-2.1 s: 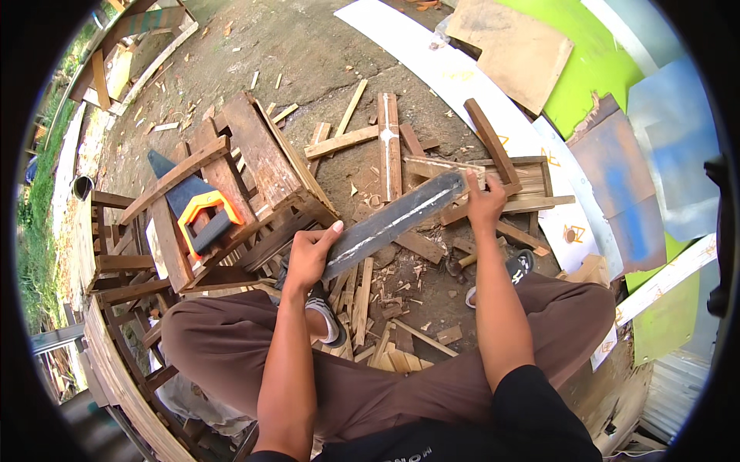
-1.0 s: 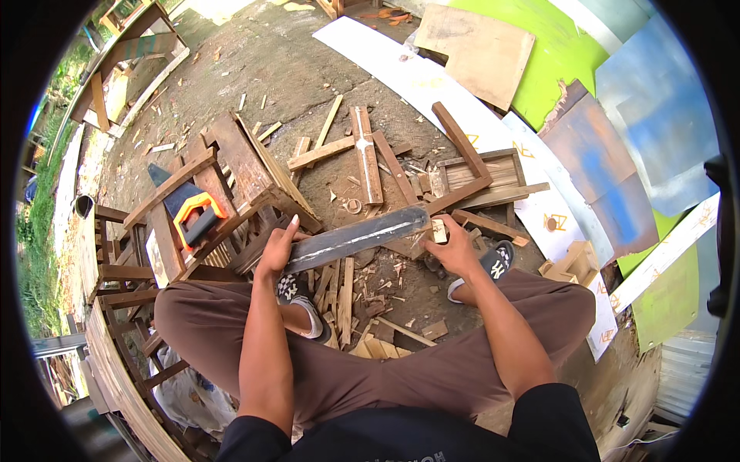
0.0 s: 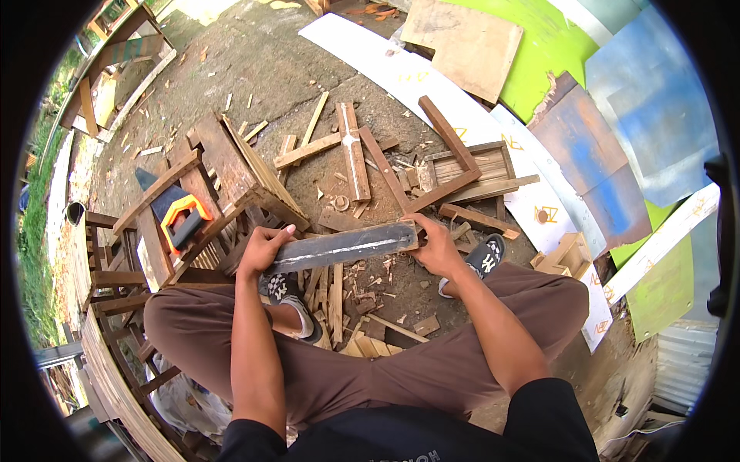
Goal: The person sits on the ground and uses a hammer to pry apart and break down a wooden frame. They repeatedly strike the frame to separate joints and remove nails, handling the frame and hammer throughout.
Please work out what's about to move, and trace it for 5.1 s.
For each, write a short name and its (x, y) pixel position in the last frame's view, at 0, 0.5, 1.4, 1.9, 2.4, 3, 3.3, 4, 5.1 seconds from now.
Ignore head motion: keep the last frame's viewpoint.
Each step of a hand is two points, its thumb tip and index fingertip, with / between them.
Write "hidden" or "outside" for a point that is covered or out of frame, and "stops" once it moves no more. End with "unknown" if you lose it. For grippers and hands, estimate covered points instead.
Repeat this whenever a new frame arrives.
gray wooden plank with white stripe: (339, 247) (327, 232) (339, 234) stops
short light-brown wooden stick: (410, 233) (394, 233) (407, 243) stops
left hand: (292, 227)/(291, 240) (351, 250)/(345, 210) (358, 251)/(364, 211) (351, 252)/(362, 211) (380, 253)/(395, 217) (382, 257)/(396, 223) (378, 256)/(395, 222) stops

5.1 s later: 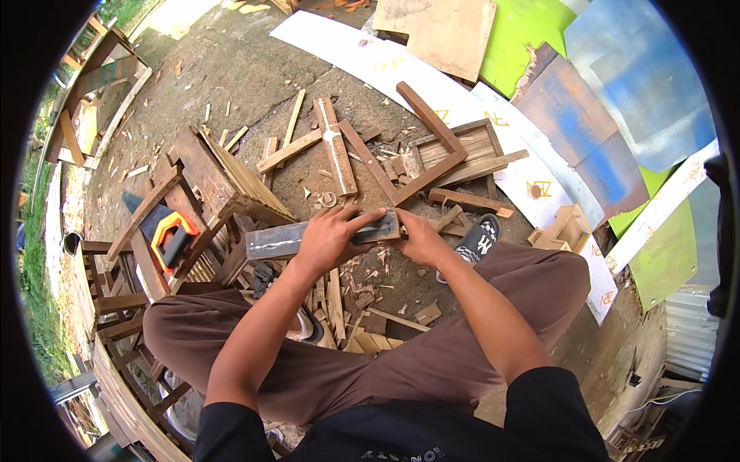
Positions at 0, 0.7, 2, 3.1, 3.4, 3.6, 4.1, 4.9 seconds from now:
short light-brown wooden stick: (398, 232) (395, 226) (388, 216) (386, 213) (389, 216) (391, 221) (389, 233) hidden
small metal nail: hidden hidden hidden hidden hidden hidden (436, 178) (384, 216)
left hand: (370, 245)/(382, 210) (371, 247)/(381, 212) (365, 251)/(368, 214) (366, 245)/(368, 209) (371, 237)/(368, 200) stops
right hand: (389, 240)/(387, 213) (431, 257)/(428, 252) (417, 276)/(418, 271) (407, 273)/(411, 273) (412, 267)/(413, 267) (424, 234)/(423, 232) (430, 176)/(432, 174) (391, 218)/(390, 212)

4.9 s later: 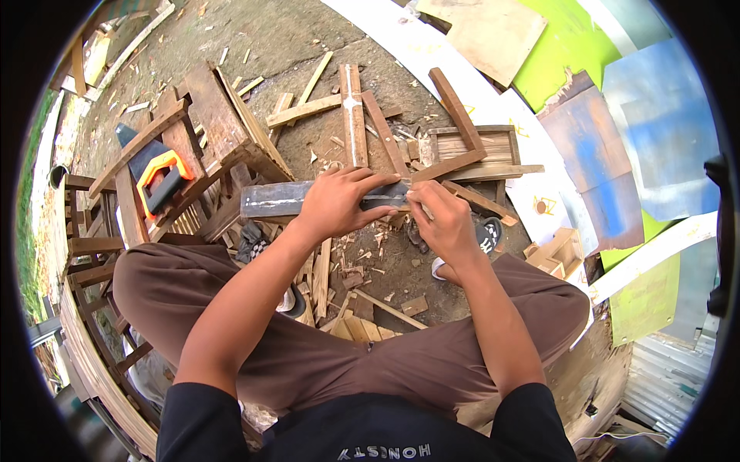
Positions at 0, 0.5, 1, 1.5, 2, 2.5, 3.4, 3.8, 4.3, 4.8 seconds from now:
left hand: (392, 214)/(393, 176) (394, 212)/(394, 177) (394, 213)/(395, 178) (396, 213)/(395, 178) (394, 216)/(396, 179) (393, 216)/(396, 178) (389, 205)/(404, 185) (396, 202)/(398, 190) (394, 209)/(398, 200) (393, 211)/(397, 202)
right hand: (412, 202)/(414, 195) (410, 204)/(411, 196) (412, 205)/(414, 198) (414, 204)/(415, 199) (420, 186)/(424, 180) (411, 198)/(411, 190) (410, 203)/(407, 194) (414, 207)/(406, 193) (452, 196)/(452, 188) (439, 231)/(436, 224)

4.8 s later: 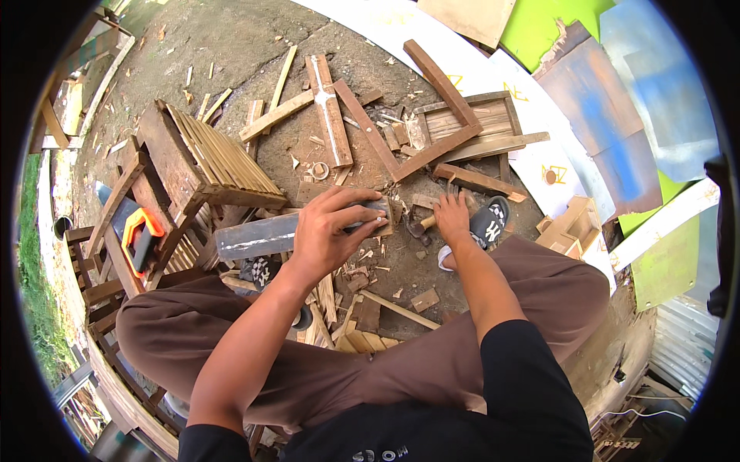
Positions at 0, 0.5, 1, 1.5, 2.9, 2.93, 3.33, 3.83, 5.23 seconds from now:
claw hammer with wooden handle: (430, 221) (440, 222) (561, 248) (435, 249) (448, 245) (448, 245) (440, 249) (445, 268) (436, 241)
left hand: (375, 223)/(376, 213) (381, 218)/(377, 211) (384, 215)/(380, 208) (382, 216)/(379, 208) (385, 240)/(387, 193) (384, 240)/(388, 193) (383, 238)/(384, 187) (381, 236)/(365, 202) (382, 232)/(375, 188)
right hand: (443, 216)/(439, 209) (445, 234)/(460, 229) (529, 232)/(529, 193) (428, 258)/(429, 218) (439, 250)/(442, 223) (438, 251)/(442, 218) (434, 255)/(437, 220) (430, 282)/(430, 246) (431, 245)/(429, 226)

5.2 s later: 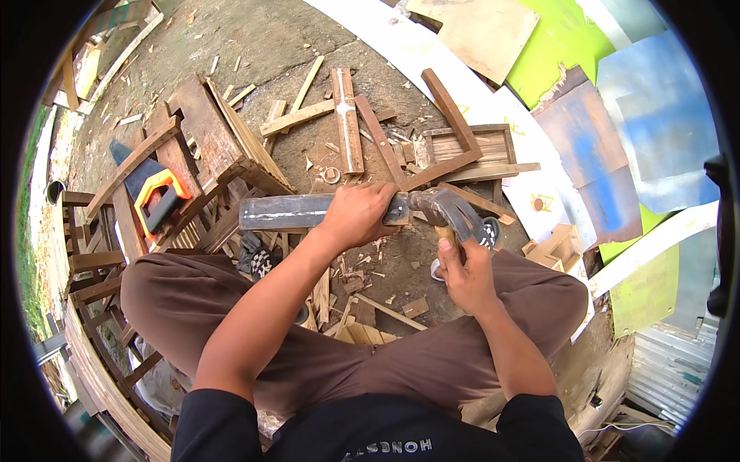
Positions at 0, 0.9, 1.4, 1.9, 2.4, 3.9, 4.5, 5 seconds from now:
gray wooden plank with white stripe: (325, 211) (324, 208) (324, 210) (325, 210) (325, 208) (319, 210) (305, 197) (309, 184)
claw hammer with wooden handle: (449, 233) (444, 243) (432, 234) (435, 238) (501, 272) (475, 228) (469, 233) (429, 271)
left hand: (392, 232)/(391, 191) (384, 227)/(367, 193) (383, 227)/(367, 197) (383, 223)/(369, 195) (381, 222)/(368, 196) (379, 229)/(377, 186) (367, 210)/(366, 171) (341, 203)/(358, 155)
right hand: (441, 240)/(438, 227) (443, 248)/(440, 255) (431, 234)/(437, 234) (419, 246)/(438, 232) (455, 284)/(452, 246) (462, 207)/(445, 231) (458, 205)/(444, 221) (408, 260)/(414, 275)

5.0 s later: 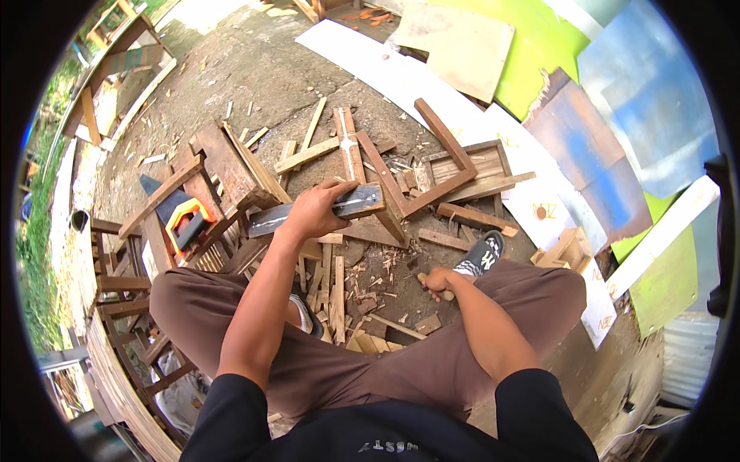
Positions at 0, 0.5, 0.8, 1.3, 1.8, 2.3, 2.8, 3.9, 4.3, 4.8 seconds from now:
gray wooden plank with white stripe: (316, 210) (327, 203) (331, 204) (329, 208) (330, 208) (341, 219) (348, 227) (338, 216) (345, 212) (347, 207)
short light-brown wooden stick: (392, 225) (427, 223) (432, 224) (428, 230) (427, 233) (414, 236) (412, 244) (401, 212) (405, 209) (405, 205)
claw hammer with wooden handle: (435, 285) (414, 295) stops
left hand: (344, 225)/(356, 183) (368, 222)/(377, 164) (379, 222)/(389, 159) (380, 224)/(390, 164) (383, 223)/(392, 164) (382, 238)/(407, 192) (383, 246)/(400, 198) (359, 227)/(353, 186) (360, 225)/(357, 185) (361, 220)/(363, 181)
right hand: (418, 279)/(425, 294) (402, 236)/(414, 196) (409, 218)/(414, 201) (407, 220)/(414, 209) (406, 221)/(415, 213) (405, 241)/(412, 223) (421, 246)/(415, 231) (423, 271)/(421, 265) (410, 274)/(412, 261) (414, 267)/(418, 257)

